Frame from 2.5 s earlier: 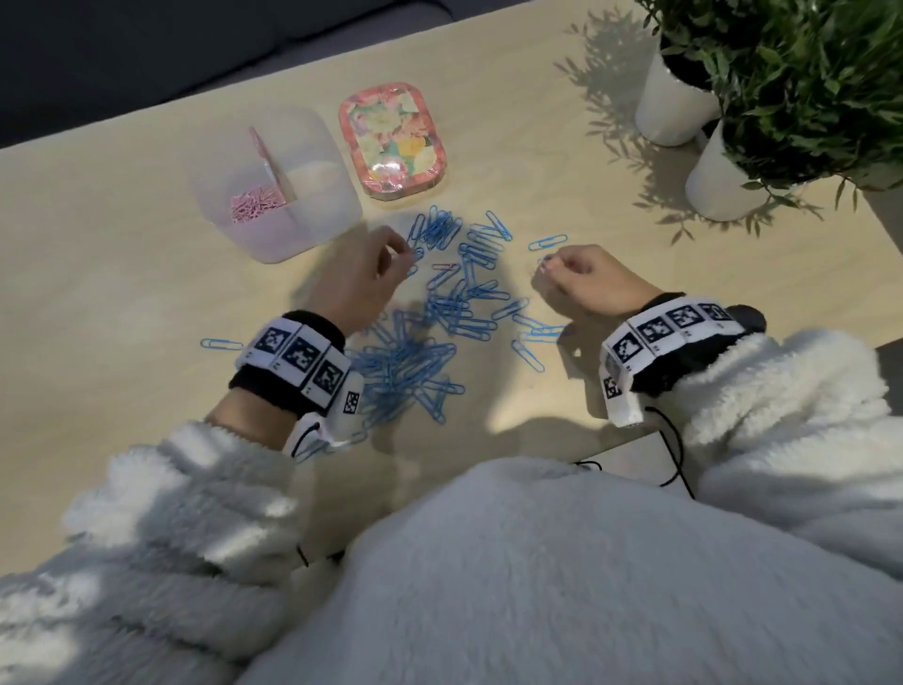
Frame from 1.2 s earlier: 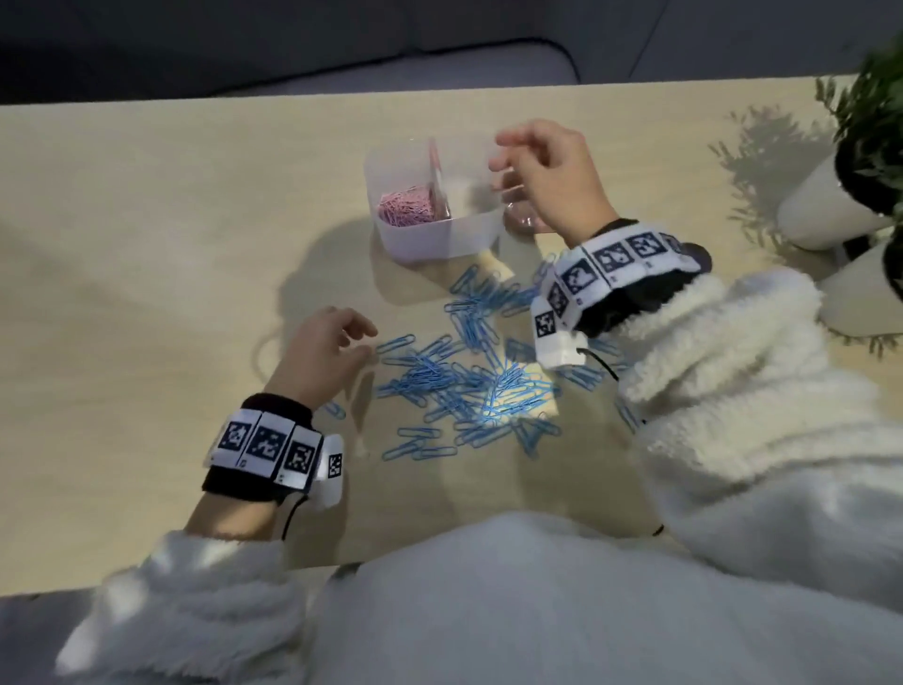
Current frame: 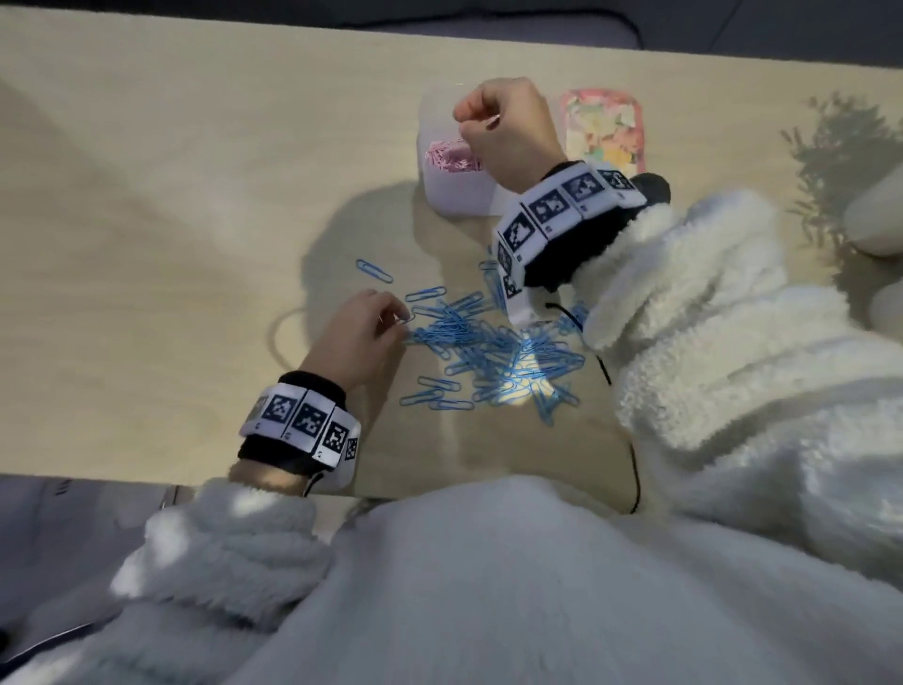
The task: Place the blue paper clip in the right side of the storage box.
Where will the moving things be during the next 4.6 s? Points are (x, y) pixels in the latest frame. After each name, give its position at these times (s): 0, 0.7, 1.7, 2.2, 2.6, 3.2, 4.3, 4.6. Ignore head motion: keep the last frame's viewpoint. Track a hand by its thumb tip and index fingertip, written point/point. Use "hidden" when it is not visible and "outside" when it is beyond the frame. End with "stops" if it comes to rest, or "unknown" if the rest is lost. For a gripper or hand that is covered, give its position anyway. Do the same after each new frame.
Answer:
bunch of blue paper clips: hidden hidden (483, 294) (551, 180) (524, 143) hidden hidden hidden
bunch of blue paper clips: hidden hidden (448, 298) (457, 290) (464, 283) (534, 141) hidden hidden
bunch of blue paper clips: hidden hidden hidden hidden hidden hidden (544, 277) (563, 117)
left hand: (406, 326)/(406, 319) (413, 331)/(403, 299) (453, 313)/(455, 293) (449, 291)/(448, 289) (464, 286)/(467, 279) (538, 152)/(534, 135) (476, 317)/(488, 309) (468, 313)/(485, 308)
right hand: (471, 132)/(454, 133) (553, 280)/(544, 278) (486, 316)/(476, 276) (548, 196)/(545, 188) (546, 117)/(541, 109) (619, 258)/(596, 261) (549, 271)/(546, 266) (559, 117)/(564, 112)

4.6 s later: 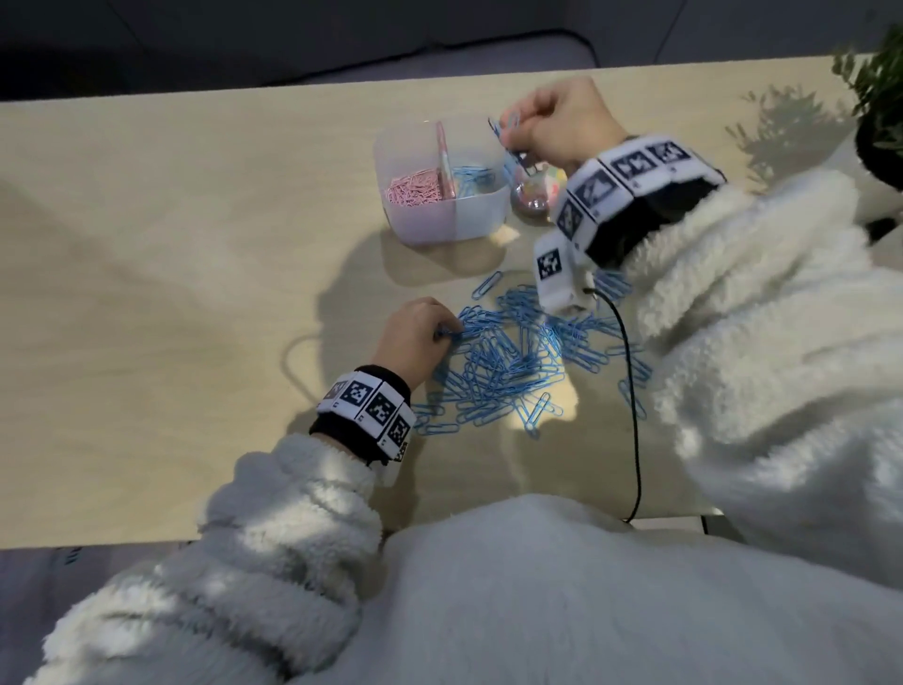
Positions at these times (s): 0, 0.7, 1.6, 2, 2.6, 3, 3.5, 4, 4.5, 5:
bunch of blue paper clips: (446, 332) (493, 117) hidden hidden hidden hidden hidden hidden hidden hidden
bunch of blue paper clips: hidden hidden (479, 317) (490, 322) (486, 133) hidden hidden hidden hidden hidden
bunch of blue paper clips: hidden hidden hidden (456, 327) (461, 322) (491, 191) hidden hidden hidden hidden
bunch of blue paper clips: hidden hidden hidden hidden hidden hidden hidden (568, 289) (563, 302) (540, 181)
bunch of blue paper clips: hidden hidden hidden hidden hidden hidden hidden hidden (534, 299) (509, 308)
left hand: (443, 337)/(460, 330) (470, 138)/(487, 135) (462, 347)/(454, 316) (460, 339)/(458, 325) (447, 324)/(449, 315) (477, 197)/(482, 185) (507, 192)/(505, 201) (524, 293)/(544, 277) (528, 301)/(539, 289) (500, 307)/(498, 293)
right hand: (501, 144)/(503, 140) (565, 251)/(548, 249) (475, 330)/(473, 300) (494, 320)/(493, 312) (494, 149)/(500, 165) (571, 187)/(560, 196) (696, 288)/(685, 287) (580, 293)/(569, 282) (566, 304)/(558, 294) (553, 182)/(553, 179)

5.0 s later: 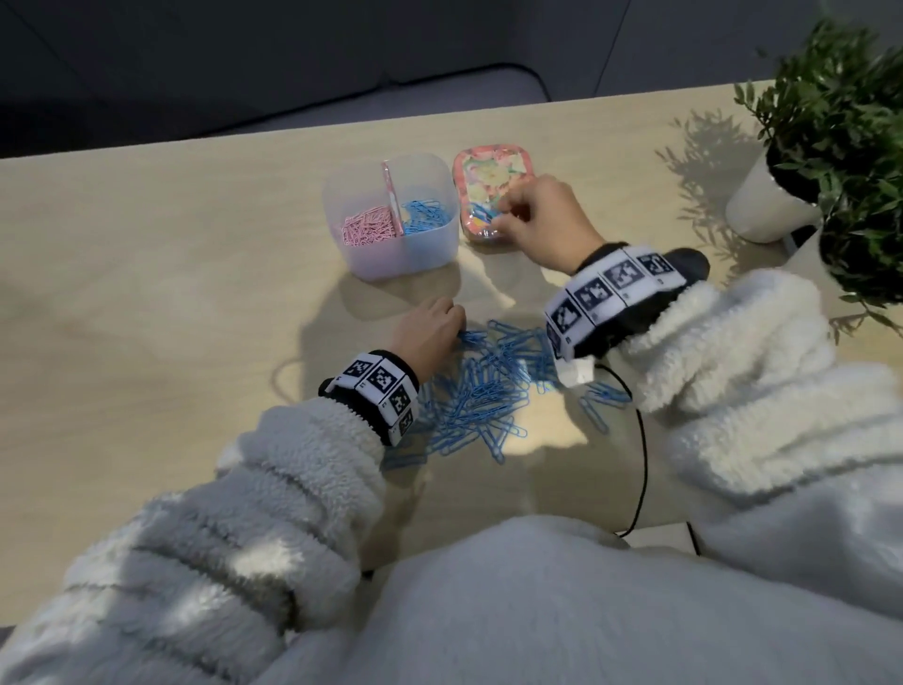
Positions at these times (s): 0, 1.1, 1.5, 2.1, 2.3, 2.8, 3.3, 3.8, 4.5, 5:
bunch of blue paper clips: hidden hidden (541, 343) (528, 347) (531, 321) (432, 179) hidden hidden hidden hidden
bunch of blue paper clips: hidden hidden hidden hidden (463, 345) (435, 320) hidden hidden hidden hidden
bunch of blue paper clips: hidden hidden hidden hidden hidden hidden hidden hidden (503, 349) (495, 243)
bunch of blue paper clips: hidden hidden hidden hidden hidden hidden hidden hidden (476, 343) (447, 333)
left hand: (460, 336)/(457, 323) (440, 278)/(445, 273) (467, 351)/(470, 337) (459, 347)/(469, 339) (450, 348)/(455, 341) (423, 327)/(428, 316) (425, 210)/(427, 196) (441, 301)/(474, 301) (456, 346)/(460, 339) (437, 339)/(440, 332)
right hand: (495, 217)/(496, 214) (626, 367)/(632, 367) (540, 369)/(546, 341) (538, 356)/(528, 353) (541, 325)/(537, 320) (438, 195)/(441, 187) (540, 284)/(532, 293) (571, 422)/(565, 371) (519, 355)/(519, 351) (501, 253)/(513, 267)

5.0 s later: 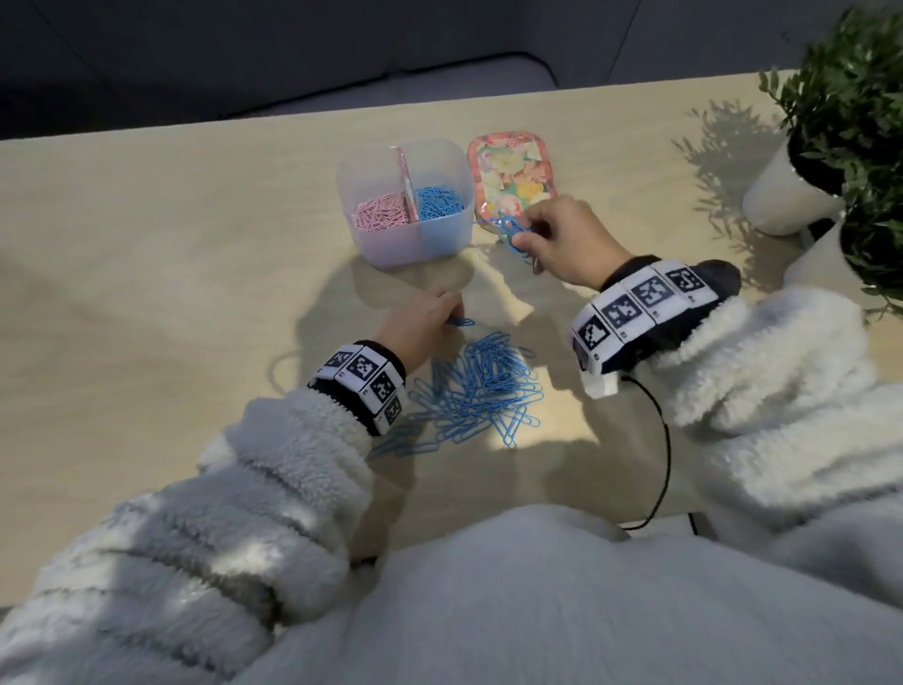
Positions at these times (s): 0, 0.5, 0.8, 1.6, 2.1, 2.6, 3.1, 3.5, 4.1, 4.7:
bunch of blue paper clips: (460, 321) (442, 202) hidden hidden hidden hidden hidden hidden hidden hidden
bunch of blue paper clips: hidden hidden hidden (487, 364) (484, 353) (462, 175) hidden hidden hidden hidden
bunch of blue paper clips: hidden hidden hidden hidden (456, 374) (442, 342) (450, 181) hidden hidden hidden
left hand: (450, 327)/(453, 320) (433, 207)/(431, 199) (447, 182)/(442, 192) (447, 407)/(466, 369) (438, 394)/(453, 376) (439, 340)/(443, 332) (437, 185)/(446, 175) (428, 199)/(446, 193) (469, 446)/(442, 358) (450, 370)/(453, 357)
right hand: (517, 240)/(529, 255) (463, 169)/(457, 173) (526, 259)/(513, 251) (490, 395)/(474, 344) (503, 346)/(491, 339) (450, 185)/(460, 175) (495, 190)/(497, 213) (573, 307)/(561, 313) (495, 425)/(505, 346) (519, 403)/(507, 384)

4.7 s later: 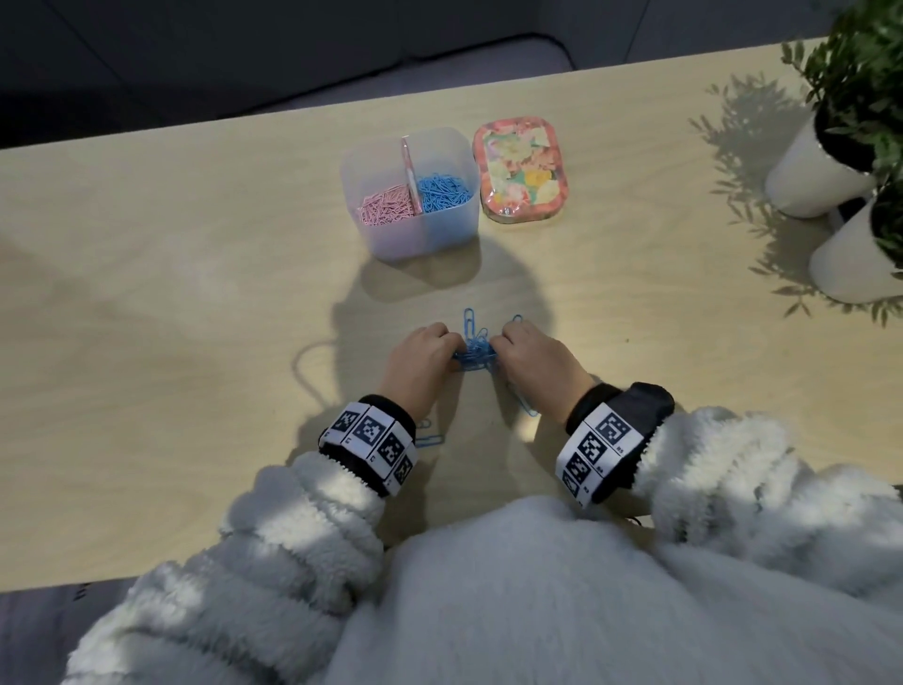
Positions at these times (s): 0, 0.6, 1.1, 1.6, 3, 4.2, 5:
bunch of blue paper clips: (487, 353) (481, 192) hidden hidden hidden hidden hidden
bunch of blue paper clips: (463, 356) (451, 334) (447, 145) hidden hidden hidden hidden
bunch of blue paper clips: hidden hidden hidden hidden (424, 379) (432, 233) hidden
left hand: (457, 363)/(460, 351) (447, 336)/(450, 330) (435, 166)/(439, 158) (457, 192)/(469, 184) (439, 402)/(430, 357) (429, 241)/(426, 234) (427, 370)/(410, 359)
right hand: (528, 396)/(515, 377) (486, 196)/(496, 214) (514, 223)/(497, 218) (509, 377)/(515, 319) (449, 402)/(436, 346) (457, 144)/(456, 151) (481, 387)/(515, 368)

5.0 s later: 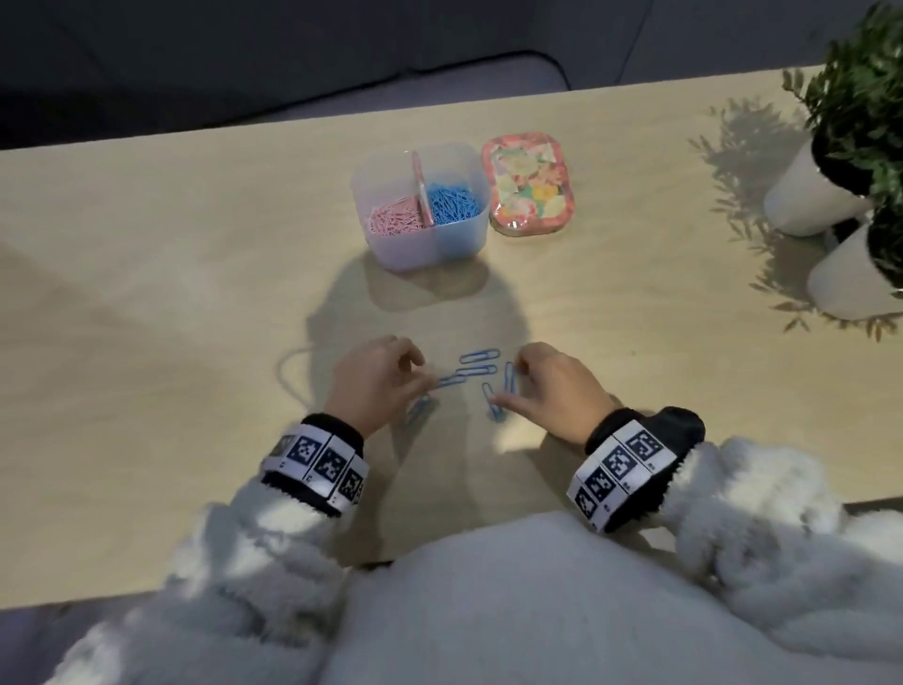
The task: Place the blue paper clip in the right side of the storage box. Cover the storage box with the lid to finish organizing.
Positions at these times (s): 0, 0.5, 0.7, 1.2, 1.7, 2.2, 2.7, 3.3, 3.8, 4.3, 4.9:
translucent divided storage box: (420, 206) (420, 206) (420, 206) (420, 206) (420, 206) (420, 206) (420, 206) (420, 206) (423, 207) (431, 243) (432, 255)
pink floral lid: (528, 184) (528, 184) (528, 184) (528, 184) (528, 184) (528, 184) (528, 184) (528, 184) (528, 184) (520, 184) (494, 180)
bunch of blue paper clips: (502, 390) (493, 395) (498, 399) (477, 358) (484, 361) (508, 323) (455, 371) (550, 231) hidden hidden hidden
bunch of blue paper clips: (449, 380) (450, 384) (459, 381) (458, 381) (453, 382) (425, 350) hidden hidden hidden hidden hidden
left hand: (436, 382)/(419, 370) (439, 398)/(432, 393) (452, 399)/(450, 377) (446, 390)/(440, 376) (438, 379)/(437, 372) (413, 349)/(417, 334) (405, 296)/(405, 312) (433, 184)/(449, 157) (372, 209)/(370, 201) (371, 246)/(370, 224) (379, 258)/(382, 238)
right hand: (491, 399)/(523, 380) (504, 396)/(501, 394) (513, 397)/(505, 398) (486, 365)/(475, 348) (498, 361)/(489, 357) (509, 336)/(492, 333) (458, 370)/(461, 363) (527, 236)/(525, 255) (526, 142)/(513, 147) (512, 213)/(569, 199) (539, 150)/(542, 116)

